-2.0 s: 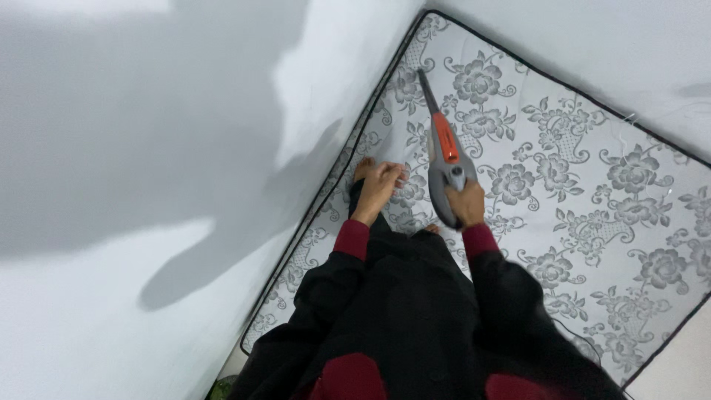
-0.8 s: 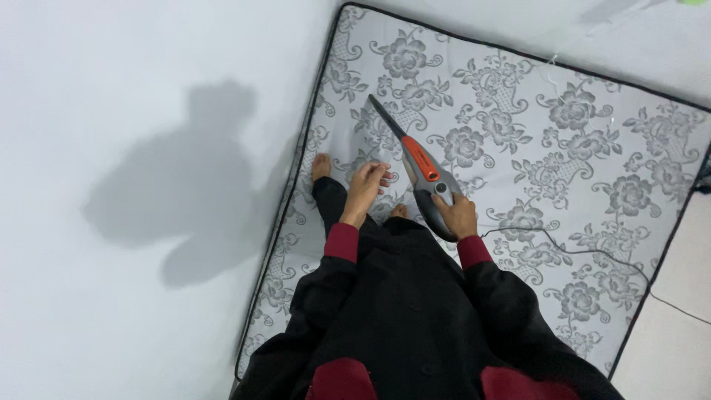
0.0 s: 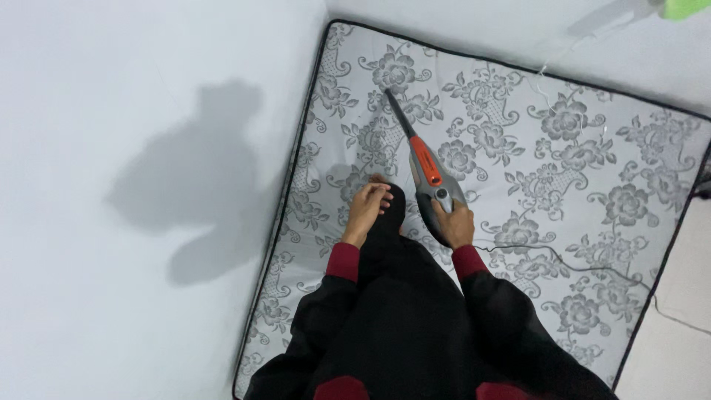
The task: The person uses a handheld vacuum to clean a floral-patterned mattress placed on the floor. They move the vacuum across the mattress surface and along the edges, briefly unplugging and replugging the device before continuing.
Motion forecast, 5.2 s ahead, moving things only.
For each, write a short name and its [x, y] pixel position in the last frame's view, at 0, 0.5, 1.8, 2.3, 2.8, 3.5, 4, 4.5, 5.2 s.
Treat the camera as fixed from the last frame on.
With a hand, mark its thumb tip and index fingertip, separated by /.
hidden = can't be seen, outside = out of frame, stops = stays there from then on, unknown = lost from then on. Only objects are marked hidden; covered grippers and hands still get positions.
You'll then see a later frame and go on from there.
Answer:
grey and orange handheld vacuum: [432, 178] [422, 108] [585, 148] [578, 155] [514, 162] [423, 190] [460, 197] [542, 204] [602, 230]
left hand: [381, 188]/[388, 189] [380, 136]/[387, 140] [527, 180]/[529, 180] [519, 177]/[522, 178] [442, 188]/[447, 189] [393, 193]/[400, 193] [428, 200]/[433, 201] [500, 219]/[502, 219] [548, 229]/[548, 229]
right hand: [433, 200]/[448, 205] [424, 131]/[441, 136] [591, 170]/[597, 176] [587, 176]/[584, 196] [514, 180]/[516, 203] [420, 212]/[429, 218] [460, 221]/[475, 226] [546, 227]/[556, 231] [602, 254]/[608, 262]

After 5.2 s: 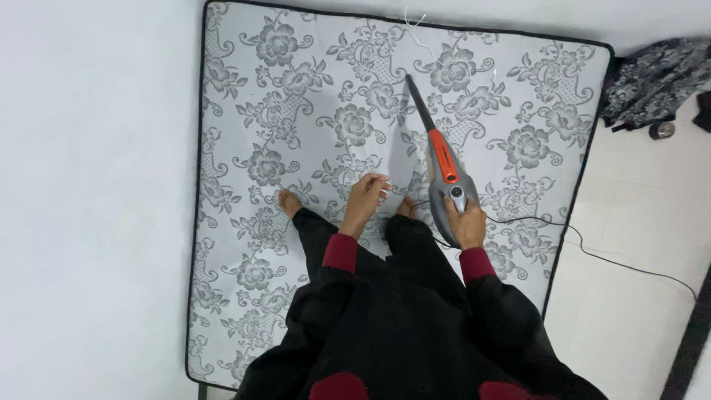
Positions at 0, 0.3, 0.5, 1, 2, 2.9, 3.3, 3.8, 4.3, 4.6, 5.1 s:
grey and orange handheld vacuum: [449, 173] [426, 148] [420, 117] [423, 170] [457, 161] [506, 179] [495, 147] [518, 123] [545, 113] [522, 110] [484, 120]
left hand: [382, 179]/[388, 179] [364, 183]/[371, 183] [349, 185]/[355, 185] [355, 184]/[361, 186] [386, 187]/[391, 188] [439, 168]/[443, 171] [428, 111]/[432, 118] [426, 103]/[427, 111] [432, 105]/[431, 110] [431, 100]/[429, 108] [422, 96]/[420, 103]
right hand: [446, 197]/[460, 205] [421, 174]/[434, 179] [419, 142]/[430, 147] [420, 199]/[433, 206] [442, 187]/[450, 196] [498, 206]/[482, 225] [483, 188]/[466, 203] [472, 164]/[455, 175] [481, 142]/[477, 157] [464, 133]/[466, 146] [438, 137]/[447, 146]

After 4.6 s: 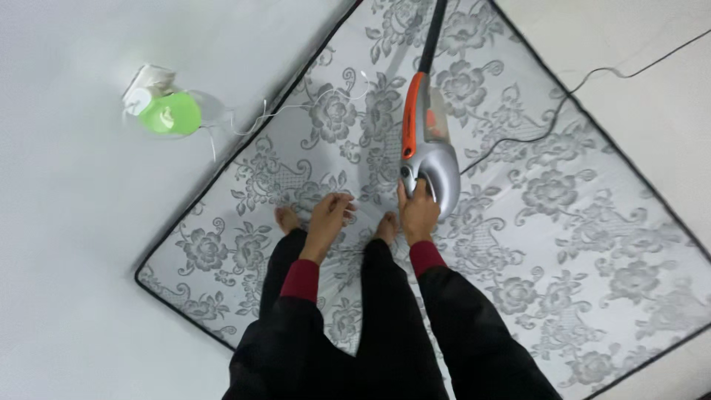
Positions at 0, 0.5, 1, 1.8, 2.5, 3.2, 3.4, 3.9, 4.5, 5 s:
grey and orange handheld vacuum: [424, 136] [412, 123] [382, 119] stops
white charger with cable: hidden [179, 101] [179, 101] [195, 76] [190, 33] [239, 59] [258, 69] [322, 102] outside hidden
white charger with cable: [138, 100] [138, 100] [138, 100] [138, 100] [138, 100] [199, 98] [220, 98] [287, 96] outside hidden
left hand: [346, 197]/[352, 199] [339, 158]/[343, 162] [291, 139]/[299, 141] [230, 135]/[162, 143] [157, 140]/[154, 114] [207, 113]/[228, 117] [206, 111]/[225, 121] [264, 199]/[302, 181] [637, 246]/[594, 55] outside
right hand: [401, 177]/[416, 183] [388, 161]/[402, 158] [303, 117]/[305, 108] [204, 98]/[189, 78] [166, 62]/[182, 48] [177, 102]/[179, 75] [150, 103]/[152, 83] [291, 113]/[297, 109] outside unknown

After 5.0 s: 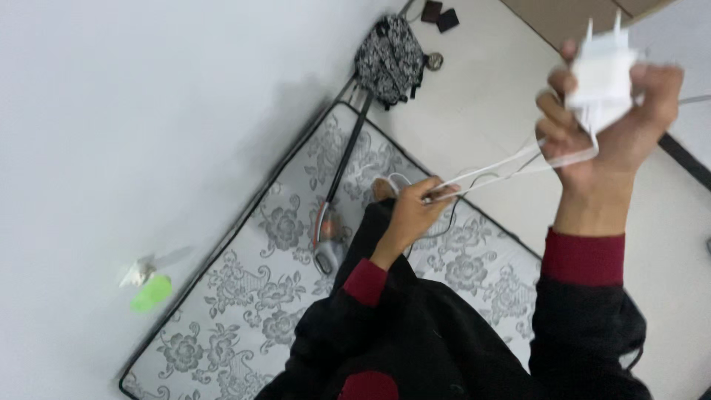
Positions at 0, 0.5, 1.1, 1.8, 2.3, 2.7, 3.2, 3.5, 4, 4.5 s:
white charger with cable: [605, 80] [503, 30] [518, 20] outside [449, 12] [426, 29] [415, 35] outside stops
white charger with cable: [600, 61] [483, 31] [518, 20] outside [448, 7] [424, 25] [414, 32] outside stops
left hand: [455, 194]/[449, 198] [463, 57]/[461, 59] [446, 30]/[456, 21] [459, 49]/[465, 50] [424, 59]/[428, 61] [426, 56]/[425, 57] [425, 61]/[424, 59] [431, 57]/[434, 56] [367, 22]/[370, 18] [334, 114]/[333, 108]
right hand: [641, 77]/[573, 70] [479, 100]/[455, 44] [502, 58]/[481, 51] [507, 9]/outside [442, 43]/[443, 29] [422, 51]/[422, 35] [418, 55]/[412, 38] [427, 40]/[422, 21] [400, 10]/[398, 3] [351, 60]/[354, 64]

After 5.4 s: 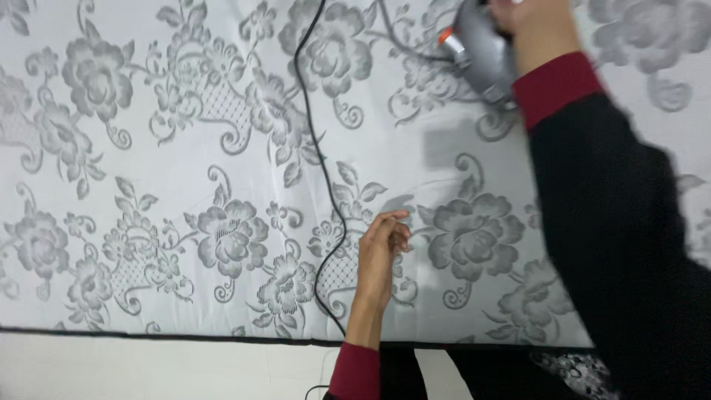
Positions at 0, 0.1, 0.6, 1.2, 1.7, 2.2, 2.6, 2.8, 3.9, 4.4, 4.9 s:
grey and orange handheld vacuum: [437, 77] [455, 79] [544, 91] [488, 366] outside outside outside outside outside outside outside
black vacuum power cord: [331, 194] [331, 194] [344, 207] [250, 351] outside outside outside outside outside outside outside
left hand: [391, 219]/[408, 216] [381, 225]/[397, 223] [367, 277]/[331, 255] outside outside outside outside outside outside outside outside

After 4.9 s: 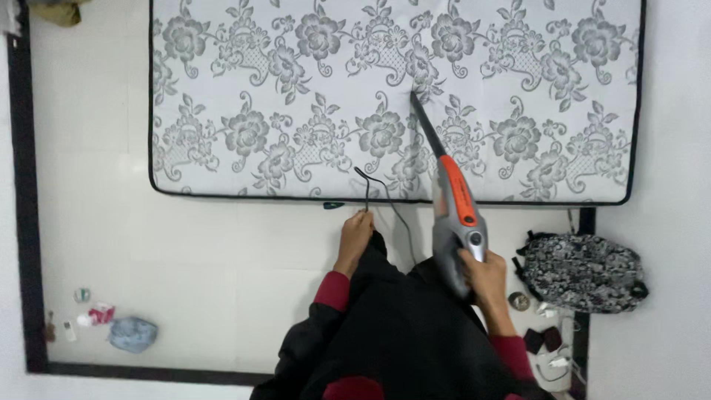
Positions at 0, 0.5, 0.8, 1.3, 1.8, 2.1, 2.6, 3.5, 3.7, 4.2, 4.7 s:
grey and orange handheld vacuum: [458, 213] [448, 173] [455, 143] [455, 157] [466, 103] [484, 58] [527, 99] [577, 260] [596, 294] [629, 357] [586, 359]
black vacuum power cord: [366, 178] [362, 159] [358, 152] [375, 147] [391, 126] [403, 118] [449, 119] [506, 205] [530, 223] [558, 276] [532, 268]
left hand: [370, 214]/[373, 227] [363, 197]/[364, 211] [362, 183]/[363, 198] [376, 180]/[376, 195] [395, 169]/[397, 183] [427, 162]/[431, 175] [453, 162]/[455, 177] [482, 229]/[473, 245] [501, 250]/[490, 265] [523, 306]/[513, 321] [494, 301]/[484, 316]
right hand: [460, 252]/[464, 262] [445, 209]/[449, 217] [452, 175]/[454, 185] [446, 193]/[450, 202] [461, 137]/[464, 148] [479, 90]/[482, 102] [522, 131]/[525, 142] [560, 290]/[560, 299] [581, 323]/[580, 333] [606, 388]/[605, 398] [567, 375]/[566, 387]

